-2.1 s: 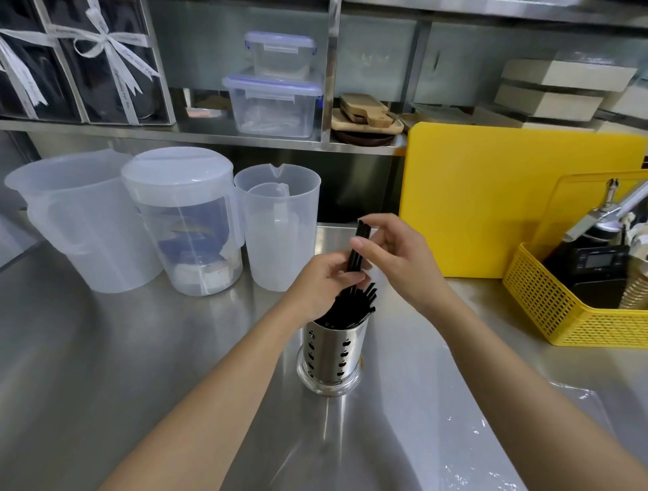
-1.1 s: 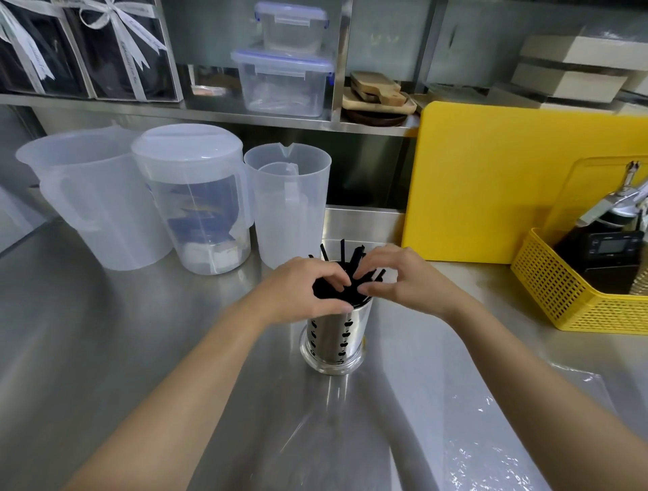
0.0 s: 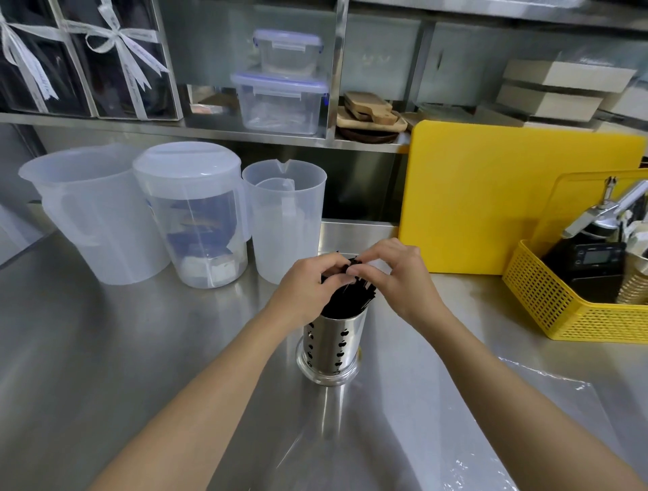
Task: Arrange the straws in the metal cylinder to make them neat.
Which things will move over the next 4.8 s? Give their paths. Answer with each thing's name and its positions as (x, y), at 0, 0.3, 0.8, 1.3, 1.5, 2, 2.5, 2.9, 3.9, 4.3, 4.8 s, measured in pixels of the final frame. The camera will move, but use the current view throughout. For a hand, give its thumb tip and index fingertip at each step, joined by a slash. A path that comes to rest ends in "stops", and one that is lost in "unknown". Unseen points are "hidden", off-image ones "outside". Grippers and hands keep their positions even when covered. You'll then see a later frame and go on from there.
black straw: hidden (343, 278) (341, 280) (286, 218) (280, 201) (265, 223) (307, 224) (307, 217) hidden hidden hidden
black straw: hidden (351, 275) (350, 280) (379, 229) (388, 197) (374, 204) (322, 224) (314, 225) hidden hidden hidden
left hand: (355, 272)/(363, 274) (354, 258)/(363, 254) (353, 270)/(361, 266) (255, 201)/(252, 205) (251, 232)/(245, 227) (300, 246)/(321, 254) (331, 241)/(342, 244) (315, 203)/(330, 204) (312, 258)/(321, 257) (314, 269)/(324, 270) (301, 281)/(311, 283)
right hand: (346, 266)/(349, 264) (347, 254)/(348, 253) (344, 266)/(340, 258) (417, 209)/(423, 218) (414, 232)/(420, 231) (346, 255)/(356, 263) (333, 286)/(329, 285) (330, 280)/(326, 269) (352, 289)/(349, 278) (358, 291)/(358, 276) (334, 309)/(335, 305)

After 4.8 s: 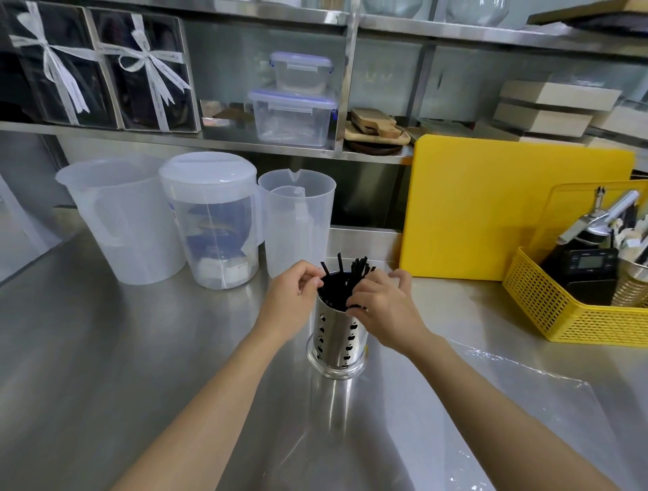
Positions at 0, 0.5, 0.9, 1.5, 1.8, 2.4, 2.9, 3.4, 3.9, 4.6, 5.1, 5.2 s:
black straw: hidden hidden hidden hidden hidden (340, 281) (345, 285) (371, 253) (332, 228) (347, 269) hidden hidden
left hand: (316, 277)/(325, 278) (304, 297)/(314, 276) (323, 302)/(323, 283) (333, 305)/(337, 298) (327, 285)/(330, 283) (342, 262)/(330, 245) (347, 257)/(336, 246) (326, 249)/(326, 245) (324, 213)/(336, 221) (355, 276)/(344, 290) (349, 293)/(345, 294) (354, 283)/(348, 284)
right hand: (345, 303)/(345, 300) (350, 289)/(348, 287) (338, 289)/(335, 288) (338, 292)/(334, 295) (342, 288)/(337, 287) (334, 273)/(335, 261) (342, 274)/(343, 263) (380, 220)/(386, 228) (385, 247)/(392, 255) (346, 249)/(348, 244) (341, 285)/(346, 283) (348, 275)/(354, 267)

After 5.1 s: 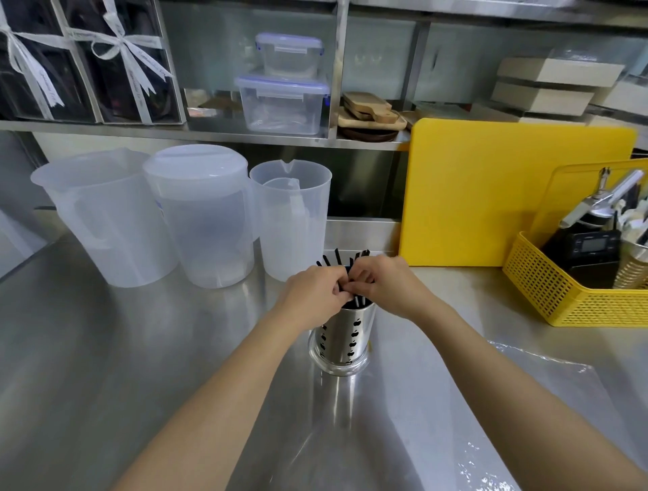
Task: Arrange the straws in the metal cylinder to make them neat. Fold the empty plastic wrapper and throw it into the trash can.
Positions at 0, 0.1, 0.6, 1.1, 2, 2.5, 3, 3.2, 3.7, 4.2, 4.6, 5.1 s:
clear plastic wrapper: (526, 417) (526, 417) (526, 417) (526, 417) (580, 482) (603, 490) (590, 480) outside (582, 395) (578, 417) (601, 458) (583, 451)
left hand: (351, 290)/(346, 291) (356, 279)/(349, 281) (477, 355)/(466, 348) (487, 424)/(461, 380) (470, 408)/(471, 419) (442, 410)/(481, 419) (481, 405)/(495, 388) (495, 406)/(519, 391) (525, 375)/(482, 372) (489, 388)/(492, 392) (487, 394)/(513, 398) (499, 426)/(490, 423)
right hand: (343, 282)/(347, 279) (349, 272)/(355, 263) (496, 340)/(495, 320) (597, 437)/(622, 434) (609, 459)/(597, 451) (634, 459)/outside (630, 416)/(613, 400) (596, 439)/(572, 408) (584, 391)/(590, 383) (585, 410)/(582, 407) (608, 418)/(590, 413) (584, 436)/(594, 438)

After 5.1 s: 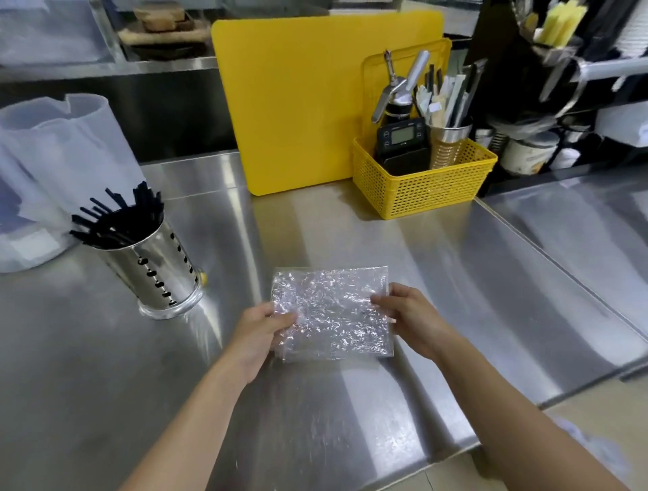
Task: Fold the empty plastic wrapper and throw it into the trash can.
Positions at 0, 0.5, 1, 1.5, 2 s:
clear plastic wrapper: (332, 313) (405, 354) (586, 366) outside (569, 454)
left hand: (298, 316)/(292, 315) (365, 339)/(359, 340) (548, 356)/(545, 366) outside (565, 460)/(592, 433)
right hand: (369, 301)/(373, 300) (466, 346)/(470, 356) outside outside (588, 448)/(588, 448)

